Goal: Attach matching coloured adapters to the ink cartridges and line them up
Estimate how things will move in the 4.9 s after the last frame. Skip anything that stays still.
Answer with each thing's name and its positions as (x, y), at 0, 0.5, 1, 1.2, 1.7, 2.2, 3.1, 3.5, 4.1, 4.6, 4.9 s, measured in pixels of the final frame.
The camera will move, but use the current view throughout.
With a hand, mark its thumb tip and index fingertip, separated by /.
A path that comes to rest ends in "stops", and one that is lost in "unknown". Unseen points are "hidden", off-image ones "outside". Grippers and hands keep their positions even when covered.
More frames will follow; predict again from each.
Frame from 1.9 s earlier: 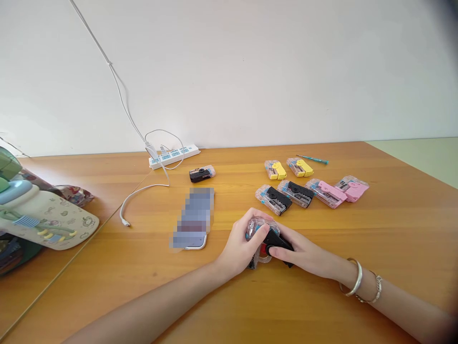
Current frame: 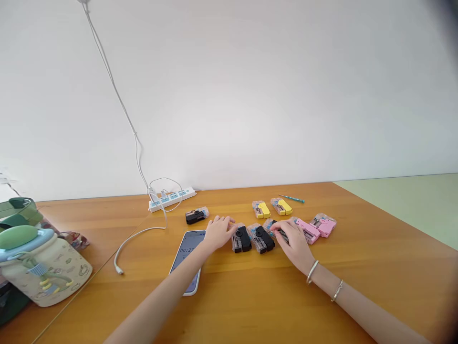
clear cartridge body with yellow tip: (278, 205) (276, 204) (278, 206) (269, 204) (251, 239) (250, 244) (253, 254) (259, 254) (270, 294) (264, 284) (264, 284)
yellow adapter: (285, 207) (282, 205) (283, 205) (277, 207) (260, 250) (270, 244) (270, 248) (276, 242) (276, 246) (270, 262) (265, 253)
left hand: (236, 224)/(234, 226) (270, 274)/(278, 271) unknown
right hand: (277, 230)/(272, 232) (279, 210)/(278, 207) (281, 207)/(280, 205) (275, 218)/(275, 216) (263, 265)/(257, 265) (277, 253)/(264, 234) (274, 248)/(269, 244) (278, 244)/(269, 236) (280, 247)/(271, 239) (270, 262)/(273, 261) (274, 252)/(273, 259)

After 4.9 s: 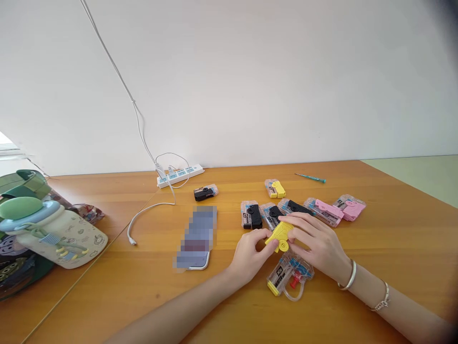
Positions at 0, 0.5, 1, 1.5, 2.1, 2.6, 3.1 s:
yellow adapter: (281, 235) (277, 227) (277, 232) (274, 228) (272, 222) stops
left hand: (277, 239)/(278, 248) (277, 237)/(283, 243) (278, 241)/(278, 255) (271, 234)/(274, 246) (270, 228)/(273, 239) (273, 230)/(273, 236) (271, 232)/(271, 237)
right hand: (292, 235)/(290, 242) (284, 235)/(285, 232) (287, 240)/(287, 243) (282, 234)/(278, 237) (284, 230)/(276, 230) (278, 235)/(276, 237) (274, 234)/(275, 240)

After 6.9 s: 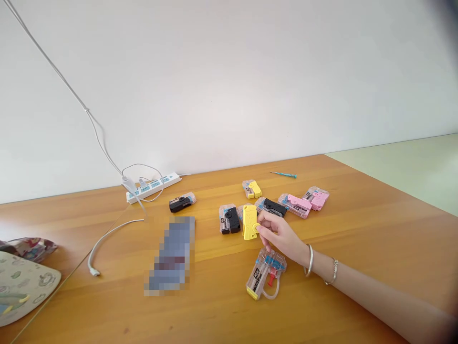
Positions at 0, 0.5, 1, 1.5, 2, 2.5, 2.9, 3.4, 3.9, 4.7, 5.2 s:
clear cartridge body with yellow tip: (265, 273) (268, 271) (272, 266) (234, 222) (239, 228) (238, 227) (240, 228) (242, 230) (243, 230) (266, 197) (272, 183)
yellow adapter: (250, 222) (258, 210) (267, 205) (263, 212) (257, 230) (254, 238) (257, 236) (258, 236) (258, 237) (275, 201) (279, 183)
right hand: (255, 227)/(263, 231) (262, 212)/(266, 218) (266, 208)/(261, 200) (262, 211)/(262, 204) (254, 226)/(250, 218) (251, 234)/(247, 225) (252, 232)/(248, 226) (252, 233)/(249, 231) (253, 230)/(250, 229) (267, 198)/(265, 193) (275, 180)/(276, 176)

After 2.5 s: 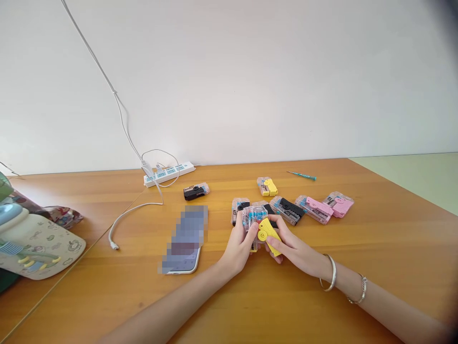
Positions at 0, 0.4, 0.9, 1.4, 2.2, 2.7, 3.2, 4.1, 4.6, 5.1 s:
clear cartridge body with yellow tip: (254, 223) (255, 224) (256, 227) (257, 227) (286, 196) (288, 182) stops
yellow adapter: (270, 236) (272, 235) (274, 235) (274, 236) (295, 202) (296, 183) stops
clear cartridge body with yellow tip: (263, 186) (263, 186) (263, 186) (263, 186) (263, 186) (263, 186) (263, 186) (268, 235) (259, 240) (262, 252)
yellow adapter: (270, 186) (270, 186) (270, 186) (270, 186) (270, 186) (270, 186) (270, 186) (276, 239) (272, 241) (278, 237)
left hand: (259, 220)/(255, 221) (261, 222)/(258, 222) (260, 225)/(258, 225) (261, 226)/(260, 224) (268, 240)/(274, 237) (274, 256)/(281, 262) (274, 260)/(281, 264) (262, 230)/(262, 222) (254, 222)/(257, 217) (261, 228)/(267, 225)
right hand: (268, 232)/(262, 222) (269, 230)/(263, 223) (269, 231)/(264, 229) (270, 228)/(265, 227) (289, 197)/(285, 192) (293, 179)/(293, 176) (267, 177)/(268, 173) (271, 251)/(263, 229) (276, 256)/(265, 236) (292, 241)/(272, 227)

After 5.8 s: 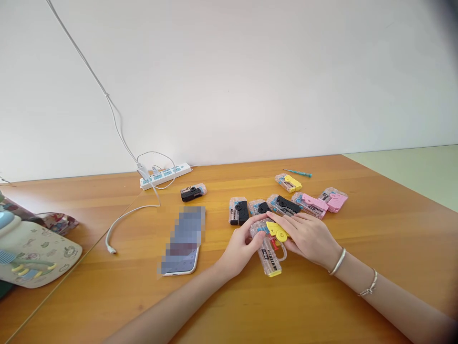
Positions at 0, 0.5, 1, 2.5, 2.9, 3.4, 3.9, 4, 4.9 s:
clear cartridge body with yellow tip: (267, 249) (279, 255) (272, 290) (265, 286) stops
yellow adapter: (277, 231) (288, 207) (281, 225) (265, 226) (258, 220) (262, 219) (268, 236) (269, 237) (261, 244)
left hand: (268, 231)/(269, 217) (276, 246)/(276, 227) (276, 252)/(280, 249) (262, 232)/(266, 243) (256, 227)/(261, 235) (257, 226)/(264, 233) (256, 234)/(273, 231) (257, 232)/(273, 233) (262, 236)/(267, 245)
right hand: (282, 230)/(267, 215) (291, 211)/(285, 208) (286, 226)/(280, 218) (273, 235)/(275, 240) (270, 226)/(269, 233) (280, 234)/(275, 238) (277, 231)/(266, 225) (277, 231)/(266, 227) (271, 240)/(273, 246)

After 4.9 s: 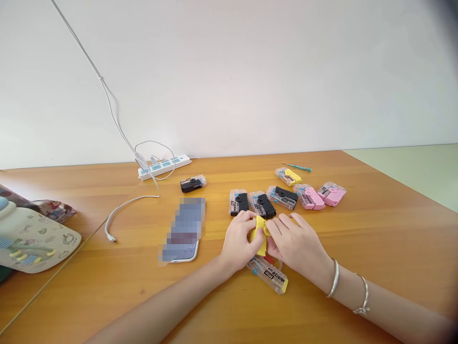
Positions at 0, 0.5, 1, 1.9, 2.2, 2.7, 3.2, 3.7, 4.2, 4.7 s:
yellow adapter: (260, 234) (257, 227) (260, 230) (264, 232) (262, 227) (266, 209) (263, 209) (266, 213) stops
small yellow round cap: (267, 230) (274, 221) (282, 231) (269, 225) (268, 226) (273, 217) hidden hidden hidden hidden
left hand: (262, 226)/(267, 236) (257, 218)/(263, 233) (260, 222)/(266, 232) (267, 226)/(265, 236) (265, 228)/(265, 234) (265, 223)/(270, 218) (258, 216)/(263, 219) (263, 222)/(265, 226) (264, 223)/(266, 229) (264, 224)/(265, 231)
right hand: (271, 231)/(273, 236) (279, 219)/(278, 228) (283, 230)/(280, 230) (270, 225)/(270, 228) (269, 226)/(273, 231) (275, 222)/(273, 221) (271, 228)/(270, 228) (269, 225)/(272, 227) (267, 225)/(278, 224) (268, 224)/(271, 224)

